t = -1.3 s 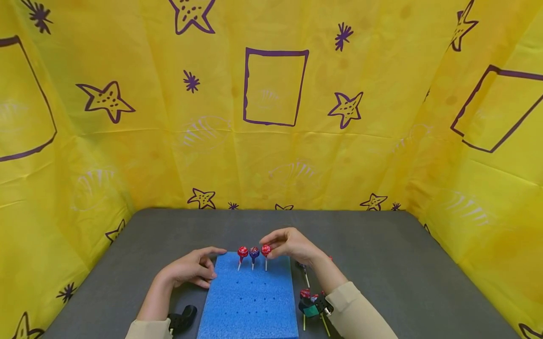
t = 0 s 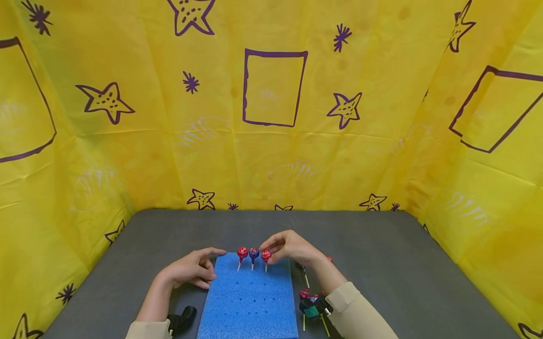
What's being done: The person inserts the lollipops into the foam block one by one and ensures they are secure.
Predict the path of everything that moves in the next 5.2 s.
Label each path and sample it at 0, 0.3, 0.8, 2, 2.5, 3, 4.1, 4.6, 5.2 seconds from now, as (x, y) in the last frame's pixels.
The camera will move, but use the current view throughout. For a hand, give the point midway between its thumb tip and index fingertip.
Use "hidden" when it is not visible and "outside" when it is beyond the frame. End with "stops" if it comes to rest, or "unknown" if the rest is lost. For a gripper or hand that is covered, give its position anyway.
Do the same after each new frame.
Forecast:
right hand: (260, 258) (260, 258) (260, 257) (279, 237) (301, 235) (318, 241) (324, 257) (323, 261) (322, 261)

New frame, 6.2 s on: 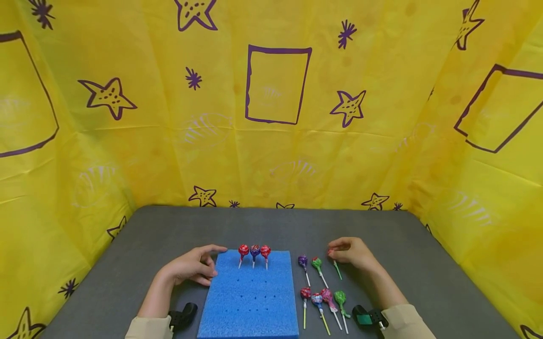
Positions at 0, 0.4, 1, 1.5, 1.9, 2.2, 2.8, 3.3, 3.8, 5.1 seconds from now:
red lollipop with green stick: (331, 253) (332, 245) (328, 234) (322, 231) (317, 230) (312, 229) (303, 229) (295, 228) (280, 233) (250, 250)
right hand: (326, 253) (328, 245) (324, 236) (318, 233) (312, 232) (308, 232) (299, 232) (291, 230) (275, 235) (244, 253)

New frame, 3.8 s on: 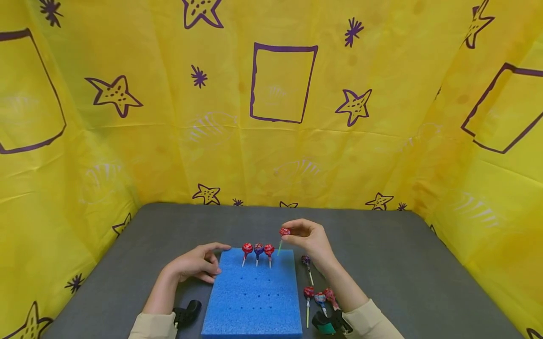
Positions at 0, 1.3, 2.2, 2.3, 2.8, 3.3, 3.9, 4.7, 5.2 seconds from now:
red lollipop with green stick: (284, 232) (254, 249) (247, 256) (247, 257) (244, 261) (243, 264) (243, 264) (247, 261) (249, 260)
right hand: (279, 234) (248, 251) (240, 259) (240, 260) (239, 263) (237, 267) (239, 263) (242, 259) (248, 254)

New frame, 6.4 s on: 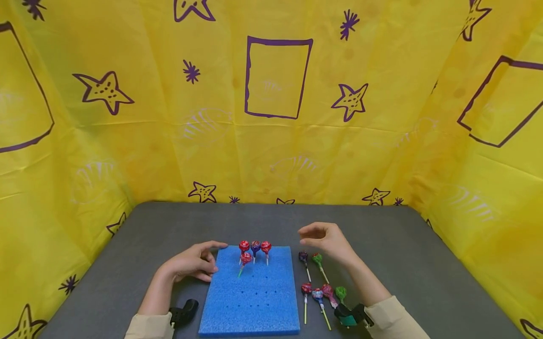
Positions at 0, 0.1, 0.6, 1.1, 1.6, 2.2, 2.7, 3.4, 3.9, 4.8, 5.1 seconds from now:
green and red lollipop: (317, 258) (317, 258) (317, 258) (317, 258) (317, 260) (317, 259) (317, 257) (319, 253) (321, 246) (318, 231) (314, 228)
right hand: (297, 240) (300, 241) (312, 244) (315, 251) (314, 257) (313, 260) (313, 260) (315, 254) (318, 248) (313, 233) (310, 231)

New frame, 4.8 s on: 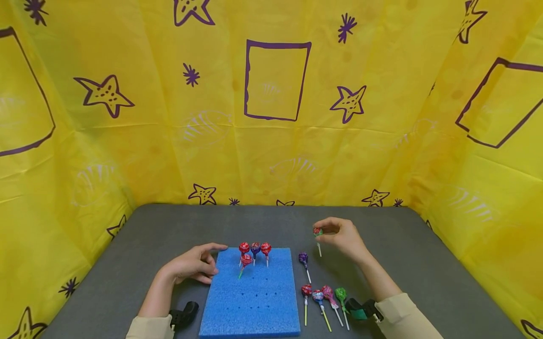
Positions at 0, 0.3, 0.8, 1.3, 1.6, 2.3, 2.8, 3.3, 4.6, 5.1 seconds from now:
green and red lollipop: (317, 232) (314, 229) (306, 229) (295, 231) (289, 234) (272, 243) (263, 249) (259, 255) (255, 264) (256, 263)
right hand: (313, 235) (310, 232) (300, 233) (291, 235) (283, 238) (266, 247) (258, 252) (253, 259) (250, 266) (251, 263)

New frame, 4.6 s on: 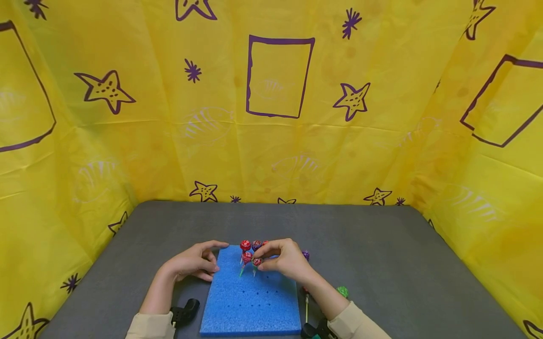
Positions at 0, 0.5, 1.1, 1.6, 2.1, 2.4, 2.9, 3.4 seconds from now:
right hand: (251, 264) (253, 262) (260, 256) (274, 245) (287, 240) (293, 239) (300, 244) (302, 252)

